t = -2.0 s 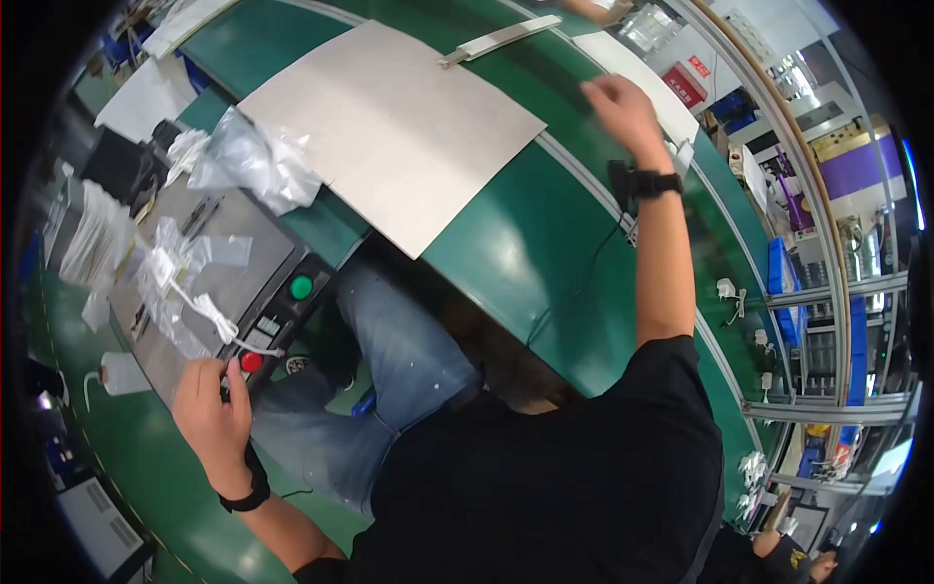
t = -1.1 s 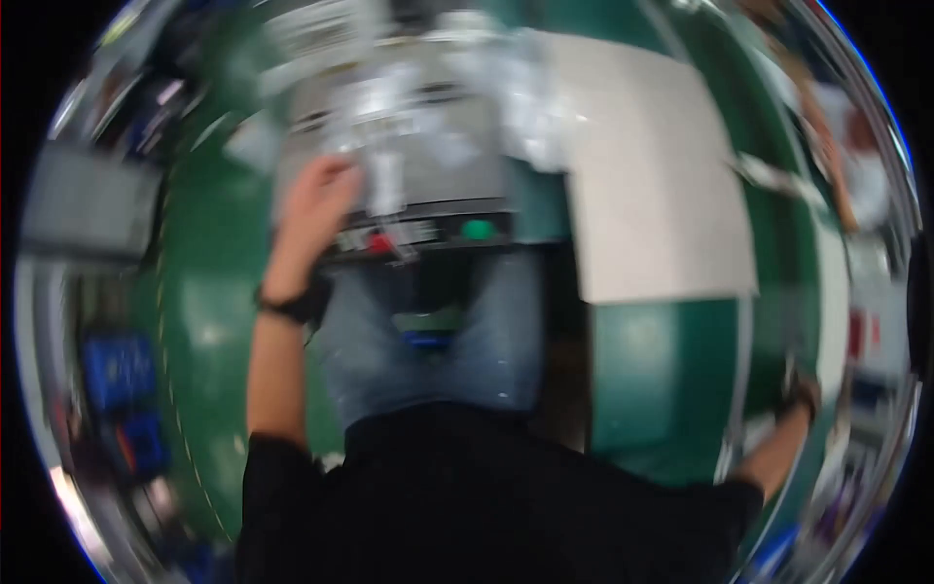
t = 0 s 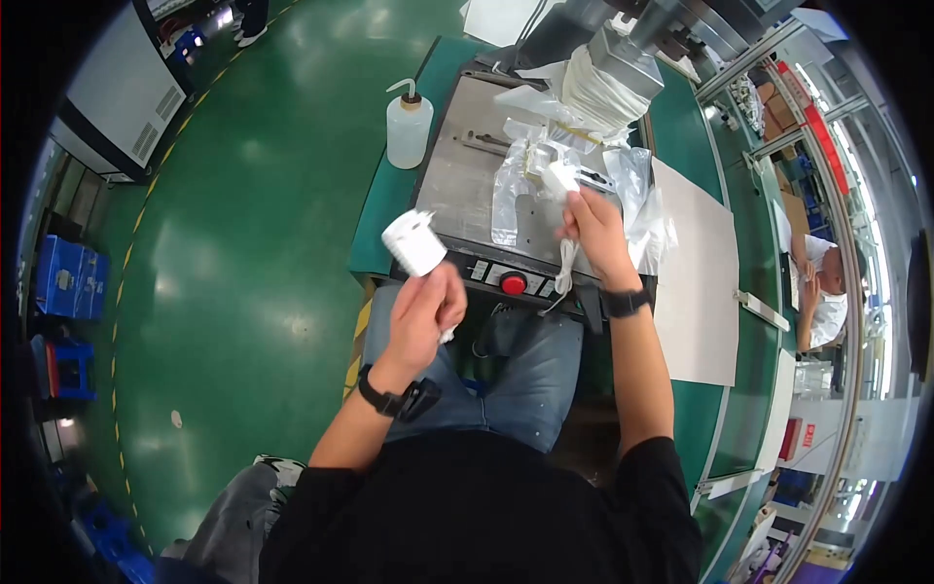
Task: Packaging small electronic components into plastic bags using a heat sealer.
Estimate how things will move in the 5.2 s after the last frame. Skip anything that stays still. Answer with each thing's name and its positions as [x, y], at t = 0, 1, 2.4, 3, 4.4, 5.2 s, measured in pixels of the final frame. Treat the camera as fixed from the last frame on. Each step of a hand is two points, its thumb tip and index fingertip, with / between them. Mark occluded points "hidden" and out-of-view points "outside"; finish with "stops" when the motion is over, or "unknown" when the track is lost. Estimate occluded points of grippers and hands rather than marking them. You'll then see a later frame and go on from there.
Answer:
white charger with cable: [414, 242] [404, 234] [648, 308] hidden hidden hidden
white charger with cable: [562, 180] [542, 163] [542, 163] [542, 163] hidden hidden
left hand: [438, 270]/[456, 294] [414, 262]/[432, 279] [537, 313]/[556, 309] outside [520, 229]/[516, 219] [483, 257]/[477, 232]
right hand: [571, 195]/[562, 209] [576, 211]/[578, 204] [617, 354]/[618, 347] [776, 445]/[781, 434] [735, 532]/[729, 542] [530, 260]/[556, 230]

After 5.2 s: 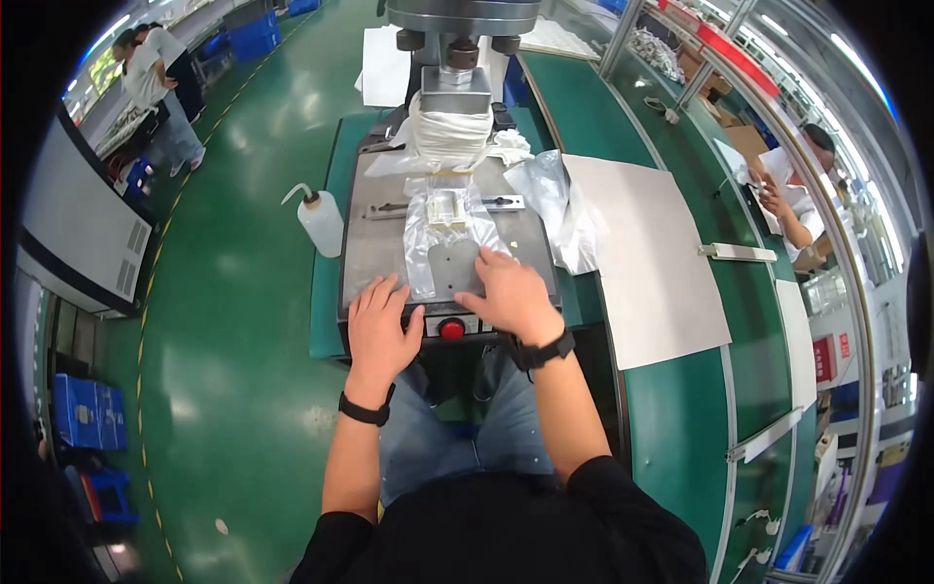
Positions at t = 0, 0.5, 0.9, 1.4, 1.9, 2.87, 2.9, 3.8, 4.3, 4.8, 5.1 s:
worn clear plastic sheet: [445, 222] [445, 222] [453, 210] [501, 280] [583, 425] [599, 486] stops
clear plastic bag: [555, 207] [555, 207] [555, 207] [555, 207] [555, 207] [555, 207] [555, 207] [587, 170] [618, 182] [579, 279] [426, 363]
yellow rubber bands: [447, 226] [447, 226] [448, 259] [452, 307] [456, 361] [473, 309] [485, 308] [434, 250] stops
left hand: [418, 312]/[405, 292] [418, 301]/[407, 286] [447, 226]/[445, 220] [470, 275]/[475, 286] [443, 359]/[445, 363] [468, 320]/[463, 317] [473, 319]/[468, 316] [515, 265]/[495, 246] [573, 261]/[553, 247] [495, 358]/[479, 299] [397, 362]/[414, 330]
right hand: [464, 300]/[482, 263] [471, 285]/[487, 254] [462, 239]/[481, 240] [519, 243]/[519, 259] [602, 429]/[599, 427] [601, 273]/[604, 274] [599, 249]/[603, 251] [624, 156]/[614, 159] [679, 171]/[662, 160] [626, 278]/[602, 286] [445, 314]/[433, 330]

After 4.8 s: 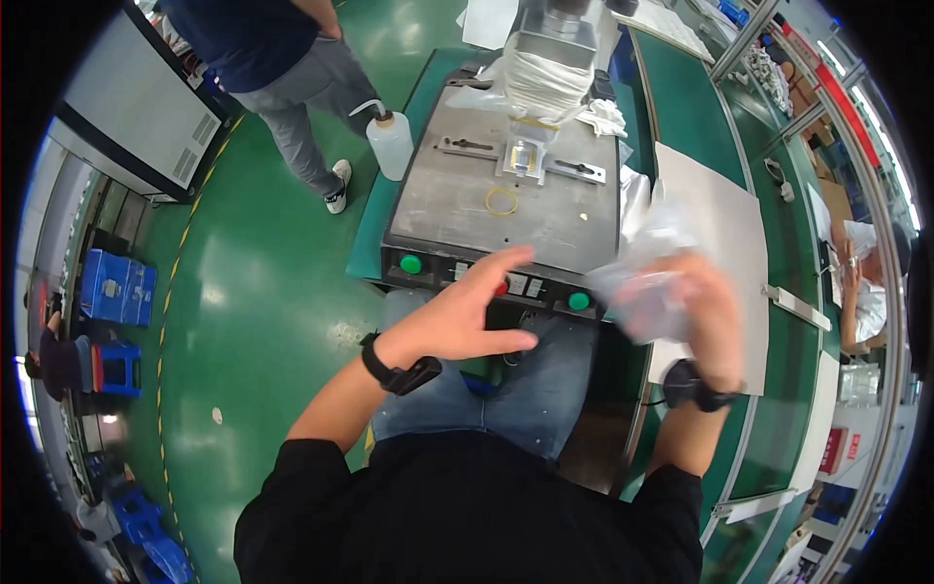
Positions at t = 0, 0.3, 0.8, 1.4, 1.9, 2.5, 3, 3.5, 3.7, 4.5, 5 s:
white charger with cable: hidden hidden hidden hidden hidden [776, 481] [776, 481] [776, 481] [776, 481] [772, 479] [792, 468]
clear plastic bag: [645, 277] [462, 313] [435, 339] [478, 341] [493, 353] [533, 305] [523, 212] [512, 205] [510, 194] [517, 188] [540, 190]
yellow rubber bands: [502, 200] [502, 200] [518, 204] [570, 232] [725, 360] stops
left hand: [532, 330]/[535, 264] [430, 304]/[458, 275] [430, 348]/[422, 343] [471, 356]/[463, 351] [494, 366]/[485, 364] [515, 304]/[517, 291] [493, 147]/[481, 133] [496, 180]/[499, 149] [485, 171]/[495, 135] [483, 185]/[504, 145] [516, 199]/[525, 151]
right hand: [694, 295]/[666, 294] [495, 268]/[477, 281] [527, 204]/[548, 197] [574, 229]/[592, 232] [740, 364]/[736, 372] [570, 300]/[560, 274] [561, 156]/[566, 161] [566, 145]/[588, 145] [713, 271]/[719, 272] [764, 479]/[773, 473] [775, 458]/[779, 461]

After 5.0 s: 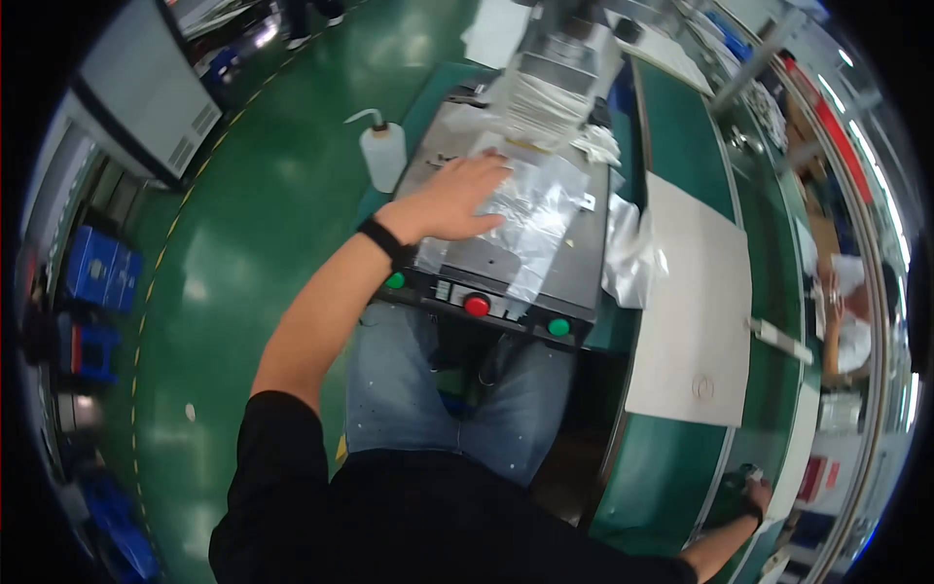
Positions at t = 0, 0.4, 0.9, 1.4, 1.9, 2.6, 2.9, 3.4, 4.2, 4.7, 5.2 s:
white charger with cable: [754, 476] [691, 403] [735, 413] [539, 187] [507, 175] stops
white charger with cable: hidden hidden hidden [753, 457] [753, 457] [753, 457] [753, 457] [753, 457] [753, 457] [741, 463] [738, 409]
clear plastic bag: [518, 212] [520, 212] [507, 212] [504, 201] [482, 216] [484, 214] [488, 214] [512, 203] stops
left hand: [495, 219]/[508, 171] [501, 204]/[504, 164] [494, 194]/[501, 154] [499, 201]/[505, 157] [497, 205]/[502, 165] [499, 194]/[504, 150] [495, 179]/[493, 166] [476, 168]/[469, 153] [445, 152]/[438, 125] [385, 263]/[392, 238] [404, 314]/[403, 299]
right hand: [737, 468]/[740, 470] [694, 418]/[708, 418] [711, 430]/[722, 408] [540, 201]/[539, 204] [509, 198]/[519, 184] [525, 194]/[523, 181] [510, 207]/[527, 167] [550, 234]/[576, 202] [732, 409]/[731, 415] [729, 469]/[730, 469] [750, 393]/[750, 401]

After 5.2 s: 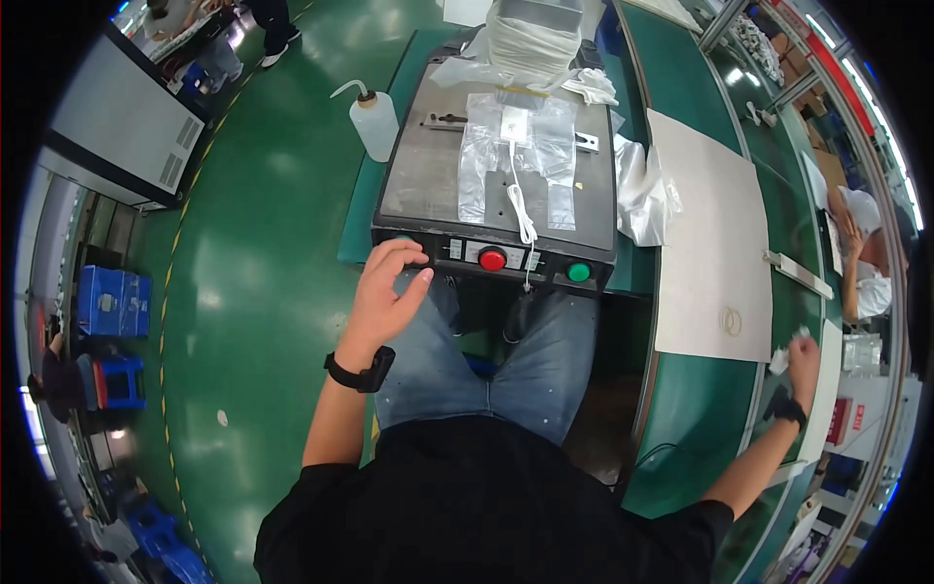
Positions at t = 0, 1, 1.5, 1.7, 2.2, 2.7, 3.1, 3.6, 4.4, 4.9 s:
white charger with cable: [514, 126] [514, 126] [514, 126] [514, 126] [514, 126] [516, 126] [659, 271] [727, 430] [748, 557] [748, 557]
white charger with cable: [779, 361] [770, 328] stops
left hand: [424, 273]/[422, 259] [421, 259]/[420, 256] [424, 289]/[423, 290] [452, 298]/[451, 298] [475, 256]/[470, 253] [468, 178]/[467, 158] [509, 237]/[509, 222] [517, 332]/[523, 324] [518, 348]/[521, 339] [533, 343]/[534, 333]
right hand: [792, 345]/[793, 353] [570, 288]/[571, 286] [723, 298]/[721, 305] [740, 320]/[744, 334] [695, 282]/[704, 293] [505, 189]/[523, 194] [752, 334]/[745, 345] [779, 500]/[774, 509] [723, 315]/[736, 320] [735, 318]/[738, 320]

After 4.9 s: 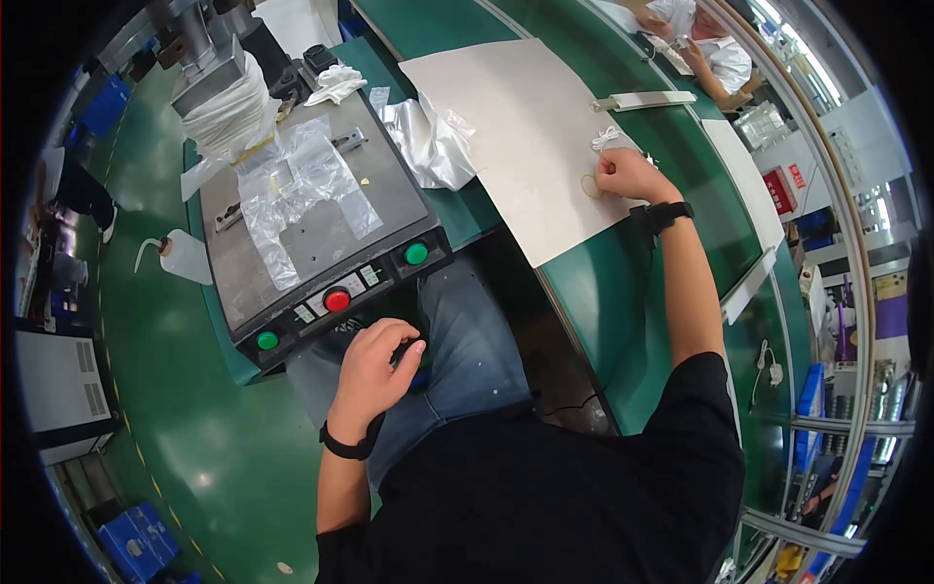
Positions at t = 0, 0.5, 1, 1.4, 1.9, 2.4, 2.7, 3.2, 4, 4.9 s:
yellow rubber bands: [593, 184] [584, 186] [583, 186] [593, 186] [592, 184] [574, 188] [398, 320] [303, 315] [293, 200] [297, 179]
left hand: [417, 347]/[412, 338] [418, 352]/[412, 342] [421, 354]/[417, 343] [420, 359]/[414, 348] [417, 359]/[411, 348] [425, 351]/[419, 338] [413, 328]/[398, 306] [283, 323]/[275, 322] [274, 228]/[269, 192] [277, 208]/[265, 175]
right hand: [603, 181]/[608, 181] [605, 184]/[608, 187] [594, 189]/[604, 194] [607, 187]/[613, 192] [600, 187]/[613, 185] [591, 191]/[597, 186] [438, 305]/[435, 301] [344, 303]/[329, 302] [327, 191]/[293, 173] [321, 175]/[313, 146]

